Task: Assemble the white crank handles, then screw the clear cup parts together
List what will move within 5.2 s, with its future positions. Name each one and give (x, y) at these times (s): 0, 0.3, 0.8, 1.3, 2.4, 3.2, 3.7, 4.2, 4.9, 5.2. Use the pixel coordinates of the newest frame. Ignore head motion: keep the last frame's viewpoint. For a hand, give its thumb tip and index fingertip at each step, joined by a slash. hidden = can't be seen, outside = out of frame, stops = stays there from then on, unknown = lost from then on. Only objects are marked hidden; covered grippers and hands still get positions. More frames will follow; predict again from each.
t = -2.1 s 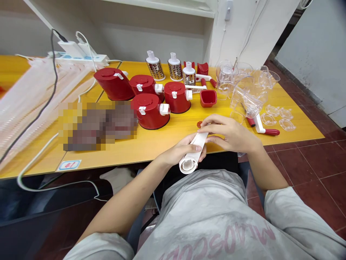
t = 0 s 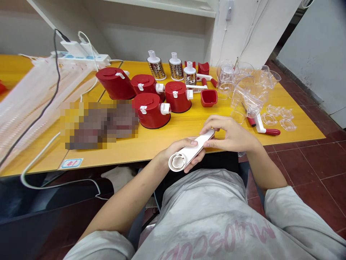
white crank handle with red grip: (191, 150) (191, 151) (191, 152) (192, 154) (200, 164) (210, 141) stops
left hand: (199, 143)/(204, 150) (198, 145)/(201, 152) (197, 148)/(201, 151) (198, 153)/(202, 154) (205, 139)/(217, 163) (209, 138)/(206, 129) (213, 142)/(207, 133) (209, 139)/(203, 120) (211, 142)/(206, 126) (210, 143)/(208, 125)
right hand: (202, 146)/(202, 137) (201, 147)/(202, 138) (200, 150)/(205, 140) (201, 153)/(205, 142) (210, 169)/(204, 156) (213, 151)/(211, 145) (215, 150)/(215, 146) (216, 150)/(211, 133) stops

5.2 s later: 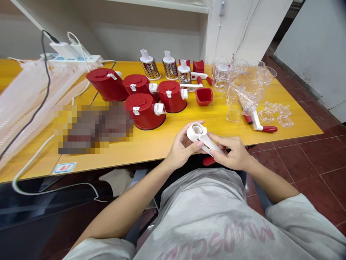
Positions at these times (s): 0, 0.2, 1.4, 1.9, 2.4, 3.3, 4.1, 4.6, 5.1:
white crank handle with red grip: (205, 141) (206, 141) (206, 144) (207, 145) (205, 143) (200, 141) (198, 141) (198, 140) (201, 137)
left hand: (205, 143)/(203, 124) (204, 143)/(203, 124) (208, 151)/(205, 134) (207, 154)/(206, 137) (207, 147)/(204, 135) (201, 130)/(196, 124) (199, 129)/(194, 122) (202, 131)/(197, 119) (203, 132)/(192, 122)
right hand: (211, 152)/(204, 134) (211, 152)/(204, 133) (212, 154)/(204, 135) (212, 154)/(205, 135) (211, 152)/(204, 135) (208, 147)/(202, 132) (199, 164)/(199, 129) (200, 162)/(198, 130) (204, 156)/(200, 129)

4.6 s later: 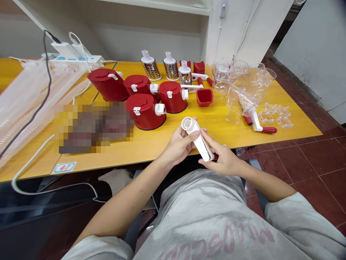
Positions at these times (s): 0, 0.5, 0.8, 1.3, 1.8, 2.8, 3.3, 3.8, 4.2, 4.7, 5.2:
white crank handle with red grip: (198, 140) (202, 137) (214, 135) (210, 138) (209, 145) (208, 147) (209, 147) (206, 146) (201, 162) (204, 165) (207, 150)
left hand: (202, 132)/(198, 119) (203, 133)/(193, 122) (187, 134)/(198, 131) (200, 139)/(204, 134) (204, 143)/(203, 140) (204, 144)/(207, 140) (206, 145)/(207, 143) (209, 160)/(209, 143) (208, 148)/(213, 160) (214, 152)/(217, 163) (216, 151)/(213, 155)
right hand: (200, 163)/(198, 130) (204, 157)/(200, 129) (227, 134)/(215, 134) (219, 136)/(210, 125) (206, 157)/(202, 139) (203, 158)/(202, 143) (205, 153)/(200, 143) (213, 149)/(206, 130) (215, 162)/(208, 147) (219, 153)/(212, 147) (216, 145)/(215, 131)

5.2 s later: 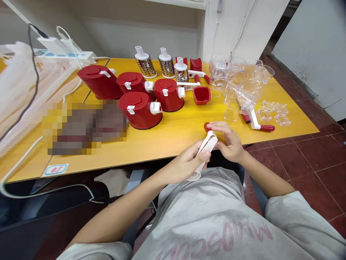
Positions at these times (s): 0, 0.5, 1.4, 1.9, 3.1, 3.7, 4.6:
white crank handle with red grip: (205, 149) (203, 143) (204, 143) (205, 143) (203, 144) (180, 135) (193, 153)
left hand: (213, 150)/(211, 154) (207, 150)/(205, 147) (206, 148)/(206, 145) (205, 148)/(206, 149) (209, 154)/(210, 152) (199, 144)/(191, 129) (209, 162)/(217, 152)
right hand: (214, 144)/(212, 130) (211, 150)/(209, 121) (205, 150)/(198, 133) (205, 144)/(200, 132) (203, 156)/(214, 118) (198, 164)/(194, 142) (199, 163)/(191, 154)

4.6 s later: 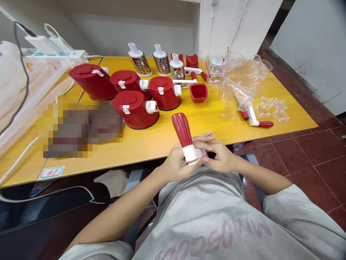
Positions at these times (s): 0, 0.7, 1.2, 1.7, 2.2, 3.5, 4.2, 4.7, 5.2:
white crank handle with red grip: (191, 152) (204, 141) (205, 140) (195, 148) (195, 146) (185, 147) (191, 166) (189, 153) (190, 143)
left hand: (207, 161)/(215, 151) (207, 153)/(215, 141) (211, 149)/(206, 152) (210, 154)/(211, 150) (209, 154)/(210, 149) (203, 152)/(209, 150) (208, 198)/(215, 176) (203, 171)/(209, 157) (203, 148)/(208, 149)
right hand: (198, 161)/(189, 153) (200, 156)/(197, 158) (194, 158)/(194, 152) (188, 169)/(189, 163) (189, 165)/(192, 163) (195, 157)/(184, 146) (195, 167)/(184, 158) (195, 163)/(188, 156) (192, 160)/(190, 158)

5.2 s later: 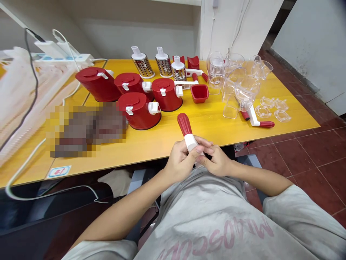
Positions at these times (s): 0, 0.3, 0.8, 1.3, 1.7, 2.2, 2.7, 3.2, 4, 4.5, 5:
white crank handle with red grip: (191, 143) (190, 144) (190, 141) (196, 141) (197, 135) (224, 118) (321, 71) (261, 104) (254, 113) hidden hidden
white crank handle with red grip: (256, 121) (256, 121) (256, 121) (256, 121) (256, 121) (256, 121) (256, 121) (256, 121) (256, 121) (253, 120) (246, 117)
left hand: (203, 148)/(209, 149) (196, 145)/(206, 152) (203, 147)/(207, 149) (206, 149)/(209, 143) (203, 136)/(207, 134) (230, 105)/(220, 104) (224, 133)/(221, 138) (206, 134)/(205, 136) (206, 136)/(207, 137) stops
right hand: (193, 159)/(191, 158) (192, 161)/(187, 152) (191, 161)/(183, 146) (194, 163)/(192, 148) (216, 147)/(212, 141) (226, 157)/(251, 116) outside (262, 88)/(262, 87) (249, 102)/(252, 94) (244, 110)/(247, 100) (235, 106)/(238, 106)

